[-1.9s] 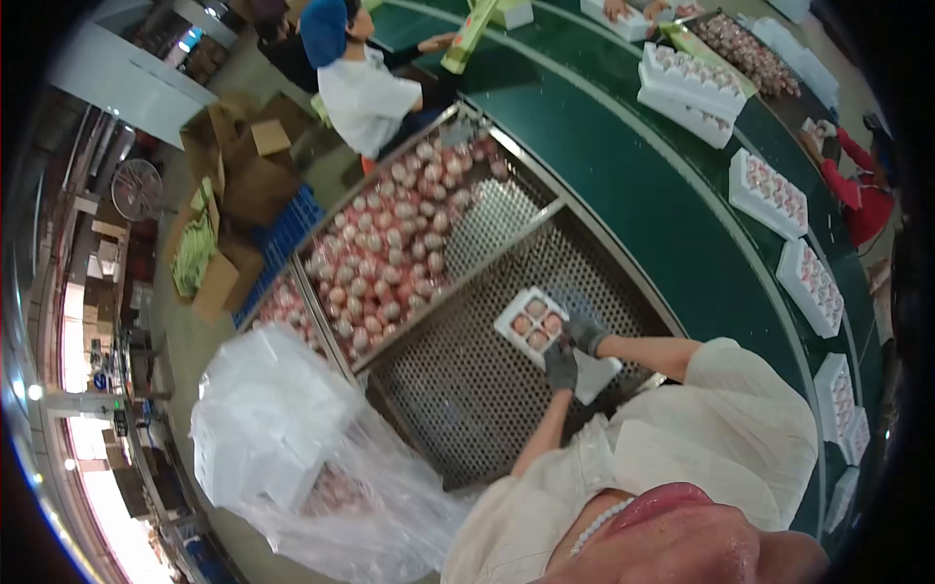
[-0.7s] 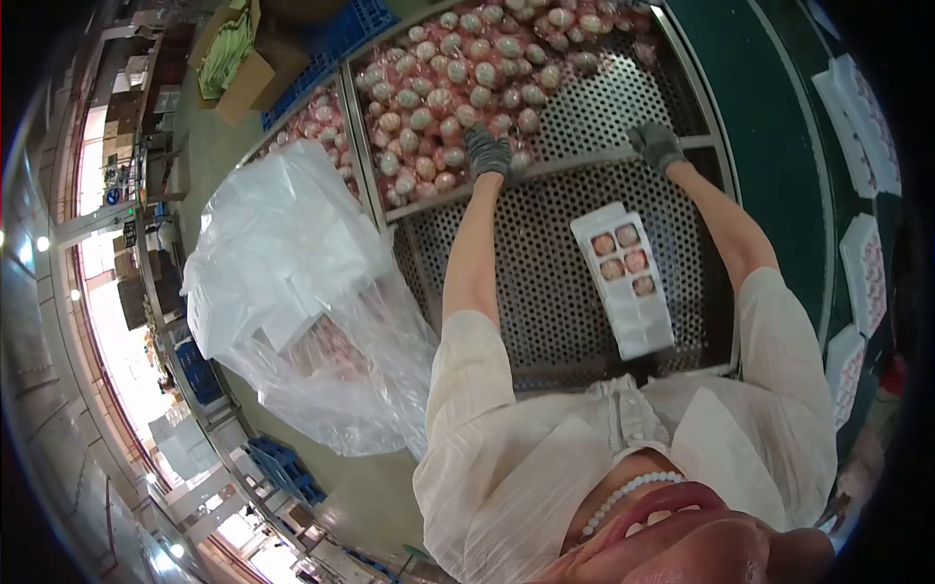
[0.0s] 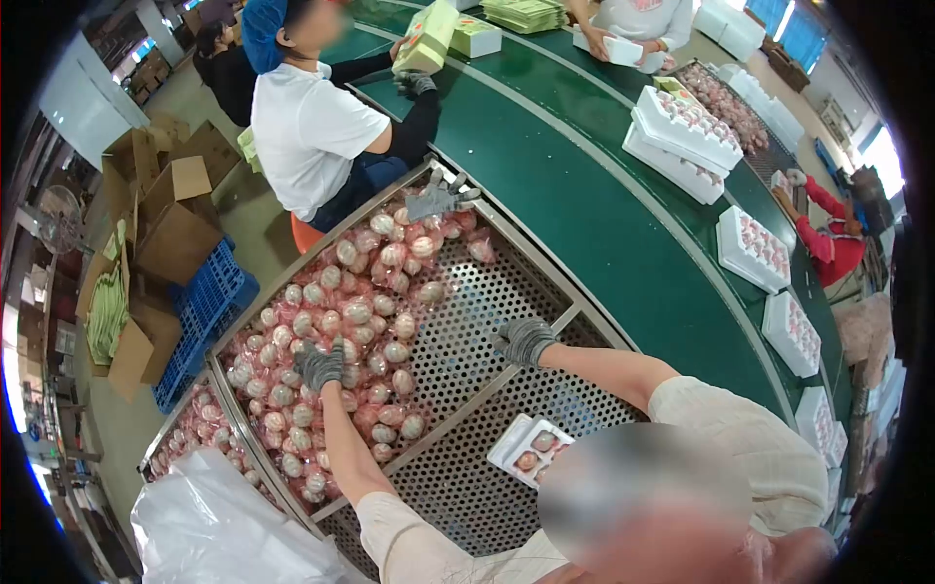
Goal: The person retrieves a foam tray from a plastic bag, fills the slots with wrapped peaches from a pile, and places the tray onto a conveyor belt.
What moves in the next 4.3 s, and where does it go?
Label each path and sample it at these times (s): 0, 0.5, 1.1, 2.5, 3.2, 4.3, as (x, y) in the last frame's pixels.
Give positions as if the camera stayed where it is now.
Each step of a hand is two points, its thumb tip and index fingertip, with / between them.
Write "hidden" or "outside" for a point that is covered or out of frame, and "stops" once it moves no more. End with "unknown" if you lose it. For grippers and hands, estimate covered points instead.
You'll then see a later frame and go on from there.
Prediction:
wrapped peach: hidden hidden (483, 361) (565, 491) (571, 501) hidden
left hand: (341, 341)/(304, 341) (399, 358)/(374, 352) (370, 314)/(344, 300) (561, 498)/(561, 496) (560, 491)/(552, 489) (566, 504)/(560, 498)
right hand: (497, 339)/(510, 341) (499, 342)/(511, 347) (496, 341)/(507, 337) (571, 484)/(560, 467) (586, 512)/(582, 494) (561, 492)/(562, 486)

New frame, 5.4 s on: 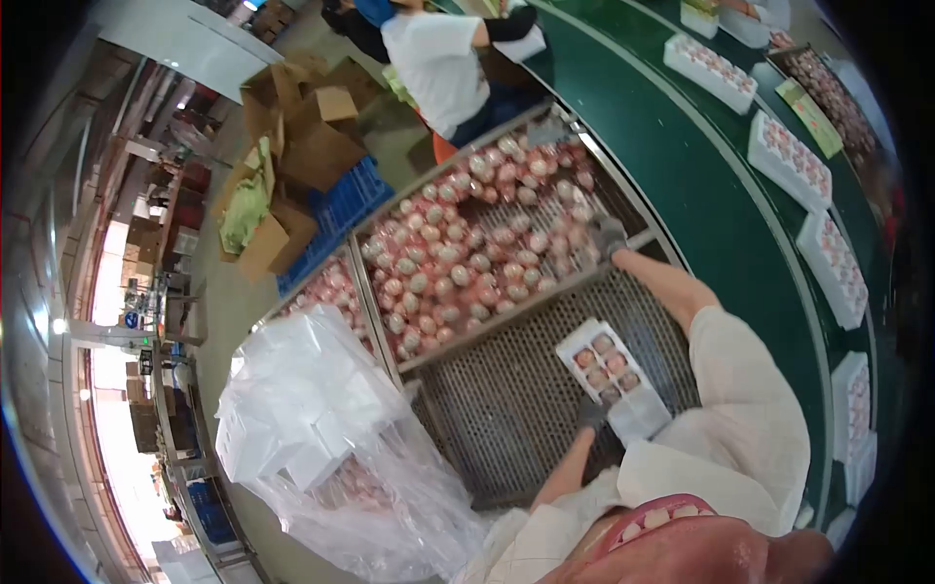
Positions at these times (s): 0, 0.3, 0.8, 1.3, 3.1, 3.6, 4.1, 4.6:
wrapped peach: hidden (604, 296) (637, 392) (647, 403) hidden (630, 401) hidden hidden
left hand: (609, 400)/(597, 391) (607, 381)/(588, 366) (624, 381)/(625, 382) (633, 400)/(626, 385) (632, 403)/(629, 392) (632, 407)/(629, 395) (626, 402)/(625, 393) (625, 403)/(624, 397)
right hand: (591, 227)/(592, 224) (625, 284)/(621, 279) (641, 367)/(639, 365) (651, 404)/(646, 410) (627, 396)/(626, 389) (631, 401)/(634, 395) (628, 406)/(630, 398) (628, 396)/(629, 391)

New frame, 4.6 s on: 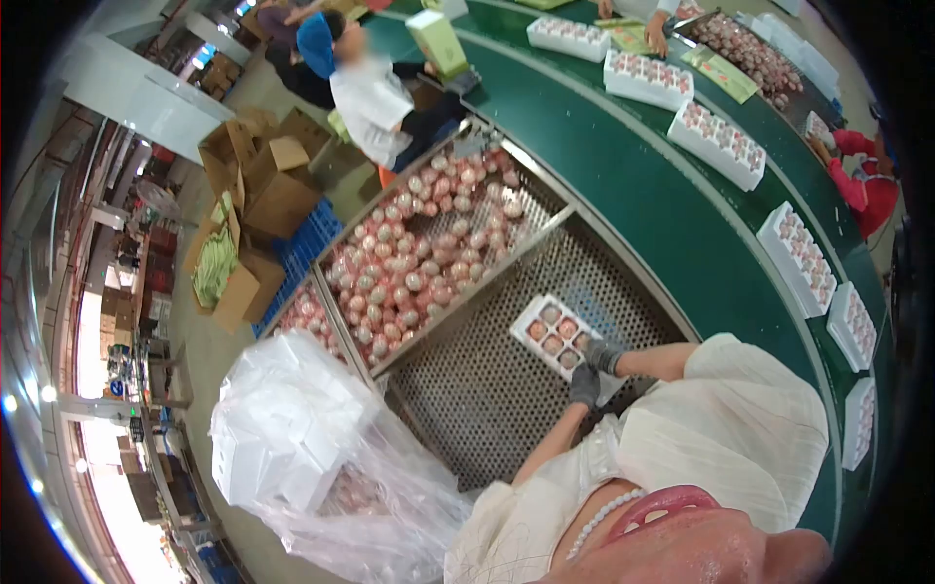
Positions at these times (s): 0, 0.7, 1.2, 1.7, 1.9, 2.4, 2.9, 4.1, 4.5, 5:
wrapped peach: hidden hidden (521, 241) (510, 226) (547, 276) (596, 390) (591, 387) (582, 383) (587, 381) (591, 379)
right hand: (594, 361)/(594, 356) (577, 319)/(572, 314) (529, 232)/(535, 229) (532, 212)/(527, 212) (565, 256)/(562, 255) (593, 361)/(592, 349) (600, 394)/(599, 379) (589, 380)/(589, 378) (587, 382)/(589, 379) (592, 369)/(593, 361)

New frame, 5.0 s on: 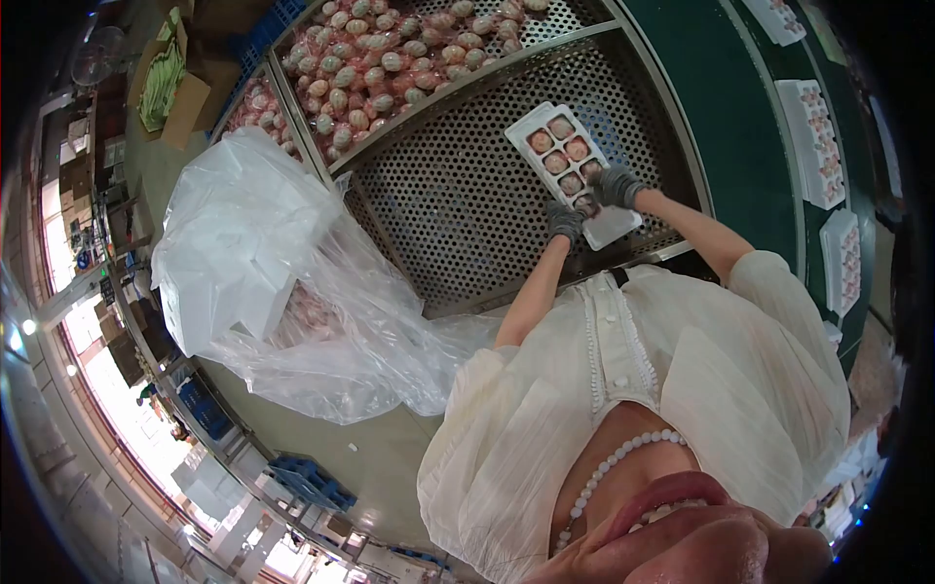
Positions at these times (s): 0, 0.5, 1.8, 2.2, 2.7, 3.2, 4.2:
wrapped peach: hidden (514, 43) (618, 214) stops
left hand: (575, 208)/(564, 208) (587, 207)/(556, 201) (603, 205)/(599, 203) (610, 207)/(605, 199) (615, 216)/(612, 199) (590, 171)/(586, 182) (482, 118)/(480, 114)
right hand: (593, 196)/(595, 188) (519, 43)/(523, 31) (621, 234)/(629, 210) (623, 217)/(632, 205) (617, 203)/(617, 195) (615, 206)/(617, 199) (605, 197)/(610, 186)

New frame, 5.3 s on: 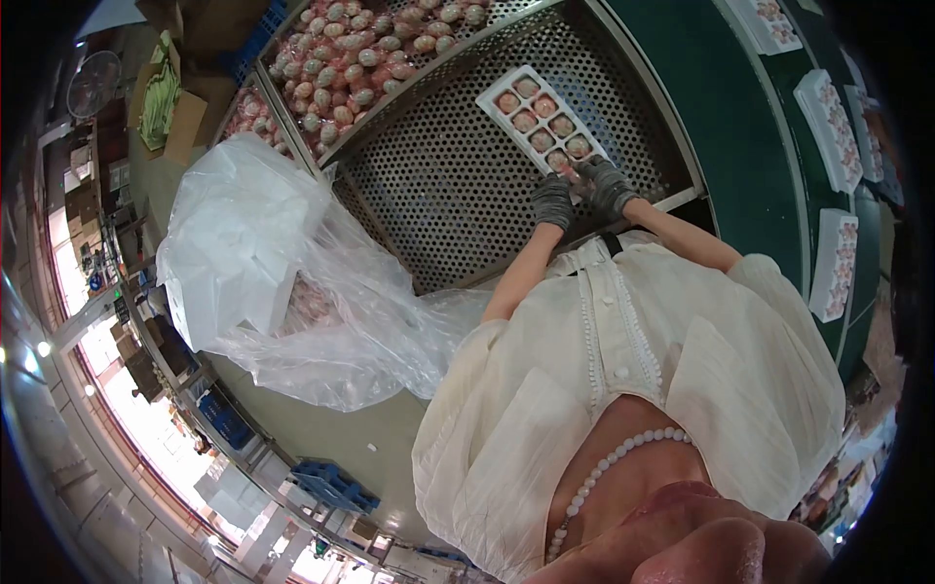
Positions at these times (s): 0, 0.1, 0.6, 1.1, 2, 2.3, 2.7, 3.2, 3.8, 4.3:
white foam tray: (546, 133) (546, 133) (546, 133) (546, 133) (551, 130) (564, 122) (689, 48) (711, 40) stops
left hand: (564, 191)/(565, 183) (563, 192)/(564, 182) (566, 196)/(566, 186) (574, 198)/(568, 188) (536, 171)/(548, 169) (543, 164)/(555, 160) (647, 77)/(647, 86) (447, 172)/(445, 171) (234, 295)/(251, 289) (218, 288)/(224, 275)
right hand: (575, 185)/(577, 168) (571, 180)/(573, 167) (575, 190)/(576, 187) (573, 185)/(573, 182) (585, 146)/(596, 145) (595, 150)/(599, 151) (708, 95)/(704, 97) (700, 84)/(704, 81) (661, 167)/(660, 146) (691, 152)/(687, 140)

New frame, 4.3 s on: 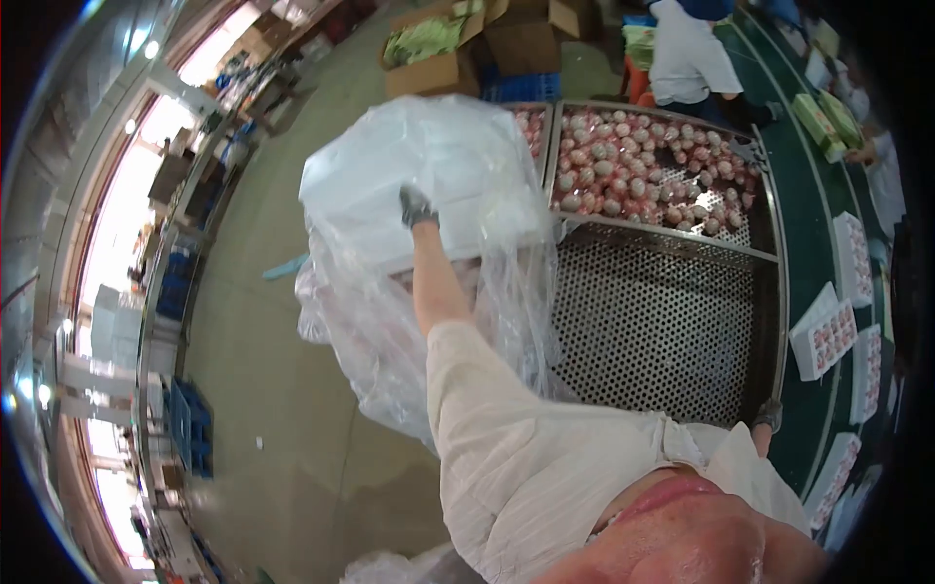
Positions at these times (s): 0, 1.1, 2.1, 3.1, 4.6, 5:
white foam tray: hidden (463, 197) (674, 302) (722, 325) (696, 325) (696, 325)
white foam tray lid: hidden hidden (649, 303) (668, 331) hidden hidden
wrapped peach: hidden hidden hidden hidden (709, 216) (723, 250)
left hand: (403, 187)/(412, 187) (430, 216)/(442, 210) (686, 372)/(651, 353) (657, 365)/(646, 358) (677, 292)/(670, 284) (712, 247)/(712, 246)
right hand: (777, 402)/(776, 395) (752, 391)/(754, 383) (708, 335)/(707, 322) (722, 356)/(746, 345) (706, 218)/(710, 212) (732, 252)/(721, 250)

